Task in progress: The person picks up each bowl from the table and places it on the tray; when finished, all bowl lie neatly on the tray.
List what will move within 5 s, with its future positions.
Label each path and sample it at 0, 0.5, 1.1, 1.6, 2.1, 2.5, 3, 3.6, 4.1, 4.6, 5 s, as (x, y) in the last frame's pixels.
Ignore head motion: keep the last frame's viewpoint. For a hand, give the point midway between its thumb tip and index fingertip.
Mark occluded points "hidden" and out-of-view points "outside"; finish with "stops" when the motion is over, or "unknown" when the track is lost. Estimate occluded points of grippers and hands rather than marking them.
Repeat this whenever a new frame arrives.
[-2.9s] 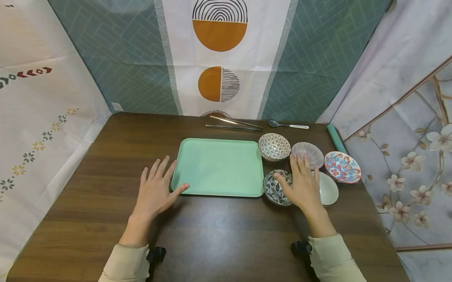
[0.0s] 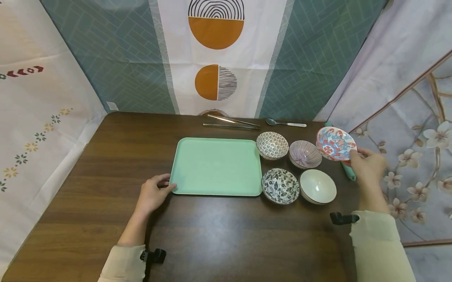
red and blue floral bowl: (336, 145) (300, 137) (265, 136) (240, 140) (217, 143) (203, 147) (189, 143) stops
right hand: (354, 149) (316, 138) (279, 135) (253, 137) (231, 139) (216, 143) (203, 142) (215, 143) (233, 145) (257, 148) (279, 153)

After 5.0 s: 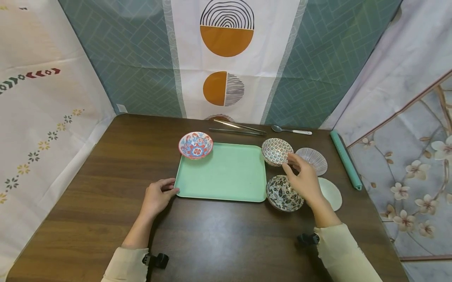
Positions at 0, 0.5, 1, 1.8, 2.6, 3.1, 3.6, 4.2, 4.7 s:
white bowl with dark rim: (325, 194) (325, 194) (325, 194) (323, 196) (321, 180) (288, 172) (255, 169) (222, 170) (198, 178)
right hand: (284, 159) (310, 167) (329, 177) (334, 188) (337, 176) (301, 166) (268, 163) (234, 165) (210, 172)

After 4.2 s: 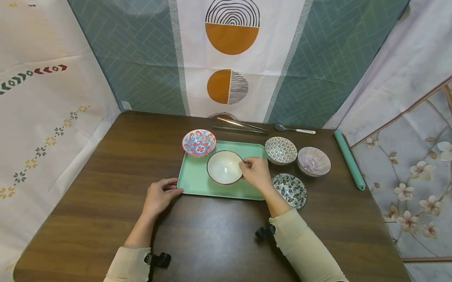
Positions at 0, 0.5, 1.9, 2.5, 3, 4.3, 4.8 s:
white bowl with dark rim: (225, 168) (201, 175) (195, 175) stops
purple striped bowl: (314, 161) (314, 161) (314, 161) (314, 161) (314, 161) (316, 150) (293, 144)
right hand: (237, 163) (213, 170) (271, 151) (312, 154) (331, 162) (333, 151) (308, 142)

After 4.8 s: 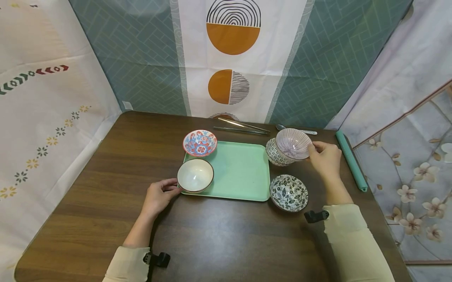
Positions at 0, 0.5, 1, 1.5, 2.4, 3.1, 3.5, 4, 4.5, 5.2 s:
purple striped bowl: (294, 145) (263, 144) (242, 147) (234, 150) (229, 158) stops
brown lattice-patterned bowl: (280, 153) (280, 153) (280, 153) (280, 153) (280, 153) (280, 153) (280, 153) (280, 153) (282, 151) (285, 145)
right hand: (309, 143) (276, 141) (254, 145) (246, 146) (240, 154) (270, 138) (289, 138) (301, 136) (294, 149) (297, 143)

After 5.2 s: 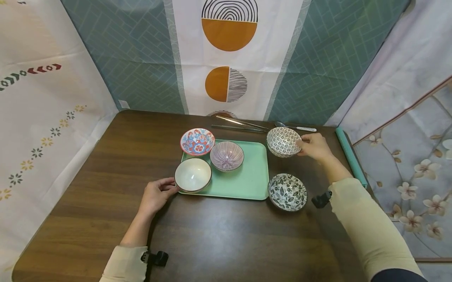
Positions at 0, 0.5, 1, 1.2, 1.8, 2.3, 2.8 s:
brown lattice-patterned bowl: (284, 143) (266, 139) (258, 145) stops
right hand: (296, 141) (277, 137) (269, 142) (269, 142) (283, 142) (290, 166) (290, 181)

